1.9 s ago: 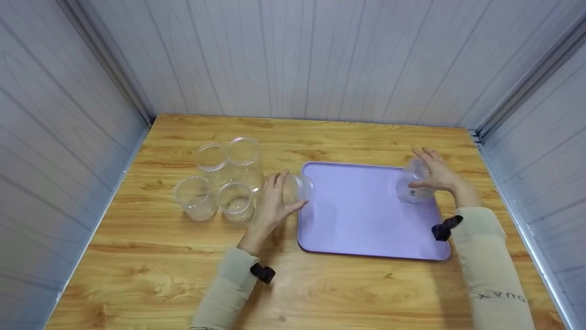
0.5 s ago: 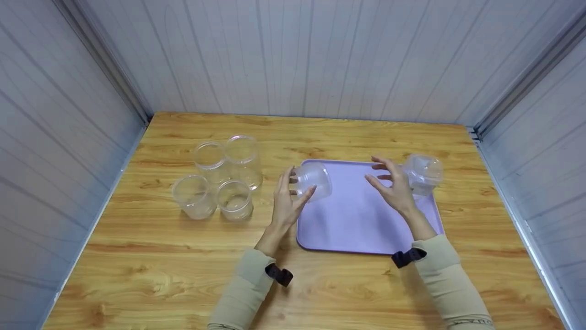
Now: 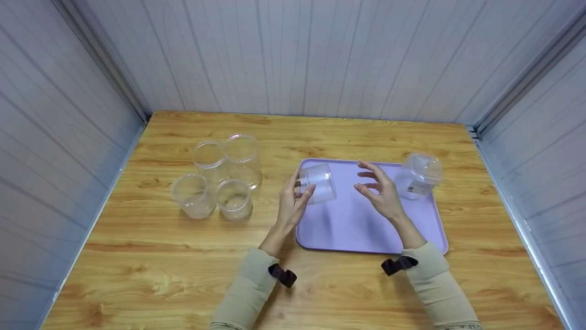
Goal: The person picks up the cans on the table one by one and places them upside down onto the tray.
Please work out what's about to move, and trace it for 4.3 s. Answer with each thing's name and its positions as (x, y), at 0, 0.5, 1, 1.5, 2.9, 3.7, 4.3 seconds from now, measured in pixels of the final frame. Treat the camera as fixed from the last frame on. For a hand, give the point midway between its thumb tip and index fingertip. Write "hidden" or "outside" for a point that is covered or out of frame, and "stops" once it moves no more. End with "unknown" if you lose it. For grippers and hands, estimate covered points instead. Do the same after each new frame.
small clear round plastic jar: (318, 183) (324, 190) (327, 193) (330, 194) (360, 177) (366, 175) (368, 177)
left hand: (303, 175) (311, 180) (316, 182) (319, 183) (287, 162) (269, 144) (258, 139)
right hand: (355, 172) (344, 182) (338, 187) (339, 185) (355, 166) (361, 162) (361, 163)

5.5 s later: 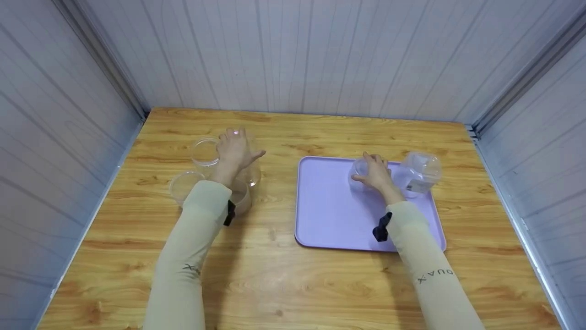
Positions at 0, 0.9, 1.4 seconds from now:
tall clear round plastic jar: (243, 160) (244, 158) (253, 153)

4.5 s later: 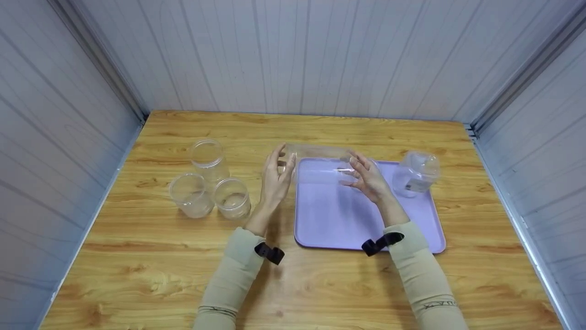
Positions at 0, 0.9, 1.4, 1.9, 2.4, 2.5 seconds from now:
left hand: (287, 149) (281, 148) (274, 159) (267, 166) (253, 175) (251, 177)
right hand: (346, 152) (346, 147) (348, 141) (338, 142) (331, 142) (329, 142)

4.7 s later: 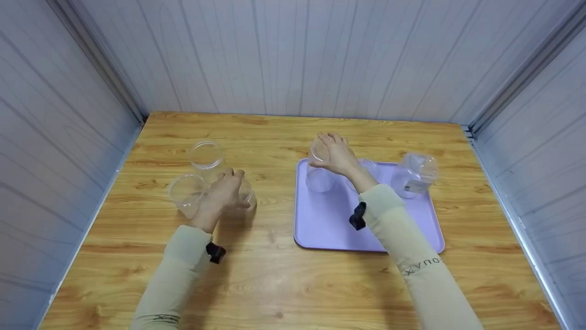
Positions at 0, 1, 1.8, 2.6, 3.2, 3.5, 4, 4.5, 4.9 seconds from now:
medium clear round plastic jar: (237, 194) (257, 190) (279, 190) (300, 187) (308, 194) (313, 196) (316, 199) (317, 199) (321, 197)
left hand: (244, 188) (261, 183) (275, 182) (285, 178) (290, 184) (295, 186) (299, 189) (300, 188) (294, 181)
right hand: (311, 147) (320, 144) (336, 147) (338, 164) (332, 177) (330, 183) (324, 191) (324, 191) (329, 189)

